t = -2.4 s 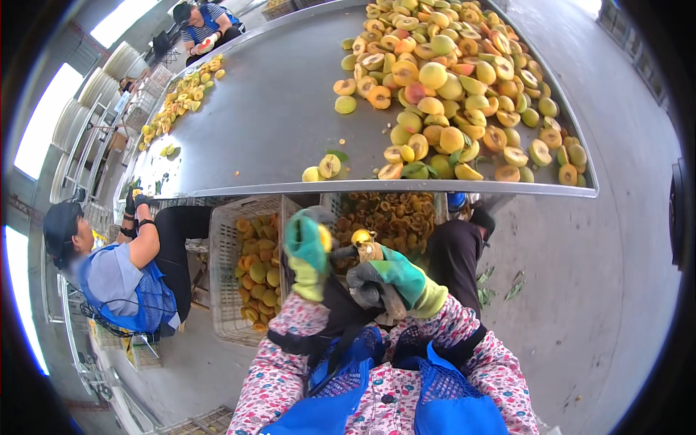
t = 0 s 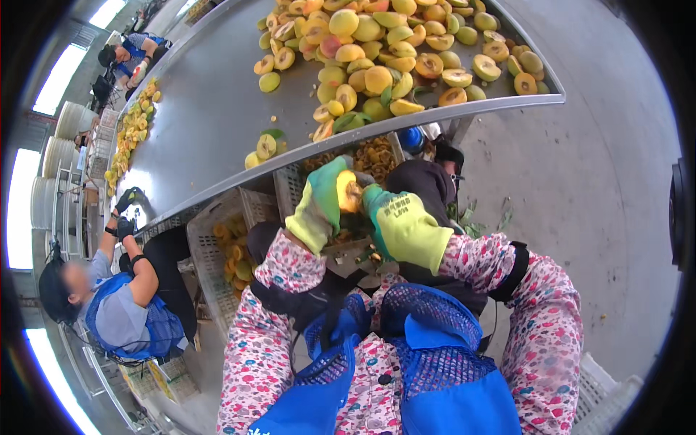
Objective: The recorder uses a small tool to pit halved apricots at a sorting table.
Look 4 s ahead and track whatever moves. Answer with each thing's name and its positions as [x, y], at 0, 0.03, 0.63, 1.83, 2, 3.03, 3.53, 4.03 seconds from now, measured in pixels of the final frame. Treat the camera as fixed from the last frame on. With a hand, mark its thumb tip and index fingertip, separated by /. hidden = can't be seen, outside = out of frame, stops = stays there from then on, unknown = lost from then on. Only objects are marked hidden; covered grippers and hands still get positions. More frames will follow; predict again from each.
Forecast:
small pitting tool: [360, 192] [360, 190] [363, 194] [365, 205] [361, 210] [318, 239] [356, 183] [355, 200]
orange apricot half: [347, 191] [348, 189] [327, 183] [354, 207] [353, 208] [292, 227] hidden hidden
left hand: [343, 157]/[361, 164] [348, 158]/[364, 166] [302, 162]/[317, 140] [330, 176]/[359, 172] [328, 169]/[365, 175] [280, 199]/[289, 191] [202, 248]/[197, 243] [283, 91]/[270, 80]
right hand: [376, 227]/[373, 209] [375, 227]/[373, 209] [351, 217]/[361, 209] [382, 237]/[379, 210] [383, 244]/[376, 221] [314, 259]/[313, 252] [355, 206]/[360, 201] [355, 216]/[355, 213]

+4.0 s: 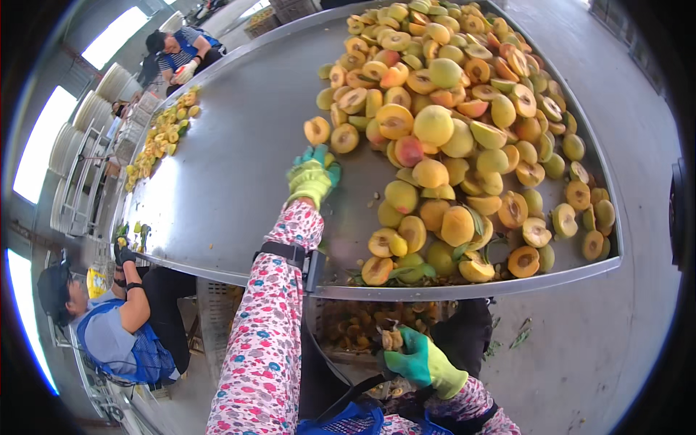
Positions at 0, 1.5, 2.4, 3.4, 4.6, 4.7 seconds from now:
small pitting tool: [390, 337] [374, 366] [365, 367] [352, 399] [348, 371] [357, 347]
yellow-green apricot half: [327, 160] [376, 359] [357, 378] [342, 386] [278, 353] [258, 348]
left hand: [336, 168]/[323, 148] [382, 344]/[385, 341] [363, 370]/[361, 370] [346, 381]/[349, 355] [250, 338]/[281, 326] [239, 338]/[255, 323]
right hand: [386, 356]/[387, 350] [375, 389]/[379, 367] [380, 390]/[375, 375] [347, 424]/[349, 414] [349, 387]/[345, 373] [351, 366]/[352, 354]

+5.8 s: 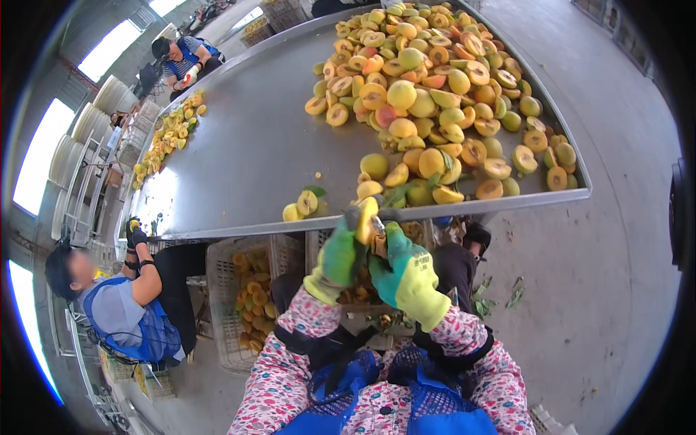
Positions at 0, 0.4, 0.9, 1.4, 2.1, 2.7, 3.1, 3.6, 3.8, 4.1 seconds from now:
small pitting tool: [378, 237] [403, 267] [398, 258] [375, 281] [384, 287] [378, 308] [375, 315] [368, 277] [380, 264] [393, 268]
pale yellow apricot half: [367, 219] [366, 253] [370, 274] [364, 277] [376, 288] [364, 308] [375, 299] [282, 289] hidden hidden
left hand: [345, 207]/[371, 197] [361, 254]/[373, 234] [348, 253]/[369, 240] [337, 254]/[362, 239] [350, 249]/[392, 258] [389, 266]/[397, 280] [372, 270]/[390, 276] [275, 278]/[278, 262] [252, 256]/[248, 249] [380, 163]/[391, 137]
right hand: [378, 258]/[385, 231] [393, 288]/[398, 266] [384, 275]/[397, 255] [377, 302]/[386, 281] [393, 313]/[393, 294] [380, 334]/[376, 325] [374, 340]/[373, 336] [374, 295]/[373, 276] [373, 279]/[375, 275] [385, 279]/[387, 281]

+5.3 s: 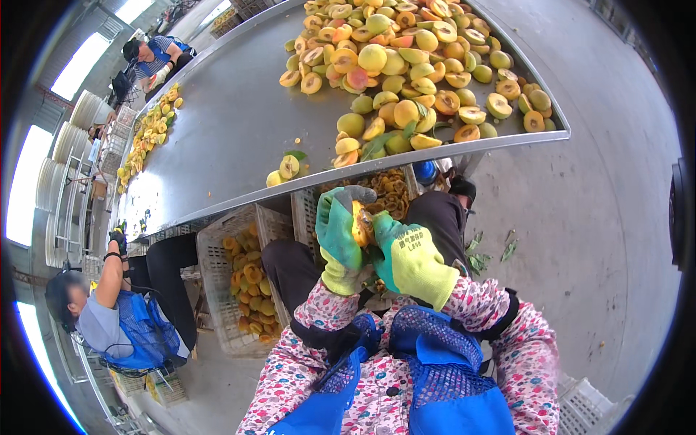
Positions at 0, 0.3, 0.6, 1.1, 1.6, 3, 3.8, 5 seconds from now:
small pitting tool: [368, 223] [376, 237] [372, 240] [365, 245] [338, 256] [377, 181] [380, 215] [383, 253]
yellow apricot half: [360, 223] [370, 232] [368, 231] [363, 229] [333, 241] hidden hidden hidden
green-skinned apricot half: [350, 125] [350, 125] [350, 125] [350, 125] [350, 125] [356, 163] [380, 207] [382, 241]
left hand: [340, 202]/[358, 194] [357, 206]/[371, 205] [365, 216]/[373, 211] [349, 209]/[366, 207] [317, 221]/[326, 214] [328, 143]/[354, 136] [365, 176]/[385, 177] [385, 213]/[398, 215]
right hand: [377, 255]/[380, 230] [384, 266]/[387, 245] [378, 274]/[380, 247] [361, 270]/[366, 271] [335, 276]/[334, 276] [379, 201]/[382, 174] [385, 246]/[387, 212] [396, 275]/[397, 262]

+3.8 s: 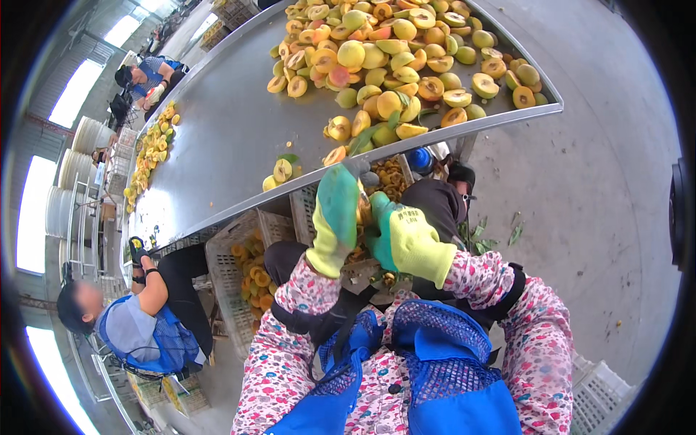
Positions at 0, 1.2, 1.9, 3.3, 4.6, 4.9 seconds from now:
small pitting tool: [368, 211] [378, 248] [381, 277] [338, 267] [375, 195] [347, 203]
green-skinned apricot half: [361, 202] [373, 237] [366, 277] [325, 249] hidden hidden
yellow apricot half: [339, 128] [339, 128] [339, 128] [339, 128] [309, 152] [326, 194]
left hand: [344, 174]/[367, 172] [374, 208]/[389, 209] [381, 245]/[393, 246] [310, 230]/[319, 218] [313, 151]/[307, 143] [310, 182]/[332, 171]
right hand: [376, 241]/[374, 207] [392, 269]/[393, 256] [384, 299]/[384, 290] [336, 283]/[338, 287] [369, 214]/[373, 204] [351, 222]/[355, 198]

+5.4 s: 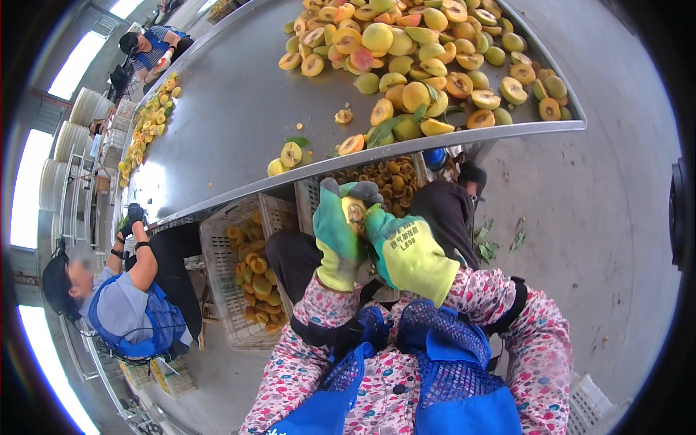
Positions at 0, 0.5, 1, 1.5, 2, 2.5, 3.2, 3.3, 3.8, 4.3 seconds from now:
small pitting tool: [362, 221] [377, 234] [349, 239] [382, 219] [413, 190] [381, 190] [381, 220] [384, 222] [394, 230] [394, 239]
yellow apricot half: [352, 213] [367, 227] [321, 215] hidden hidden hidden hidden hidden hidden hidden
orange apricot half: [382, 112] [382, 112] [382, 112] [382, 112] [360, 115] [365, 182] [377, 223] [381, 221] [394, 214] [388, 240]
left hand: [328, 183]/[366, 187] [358, 189]/[380, 198] [295, 194]/[312, 186] [297, 176]/[294, 160] [369, 112]/[354, 107] [350, 162]/[363, 147] [357, 190]/[372, 188] [370, 189]/[378, 191] [387, 191]/[399, 195] [390, 201]/[403, 206]
right hand: [378, 256]/[377, 228] [380, 267]/[375, 264] [346, 253]/[344, 250] [377, 240]/[378, 236] [403, 203]/[403, 200] [380, 214]/[385, 189] [394, 256]/[394, 236] [389, 259]/[389, 236] [402, 260]/[401, 242] [400, 266]/[398, 246]

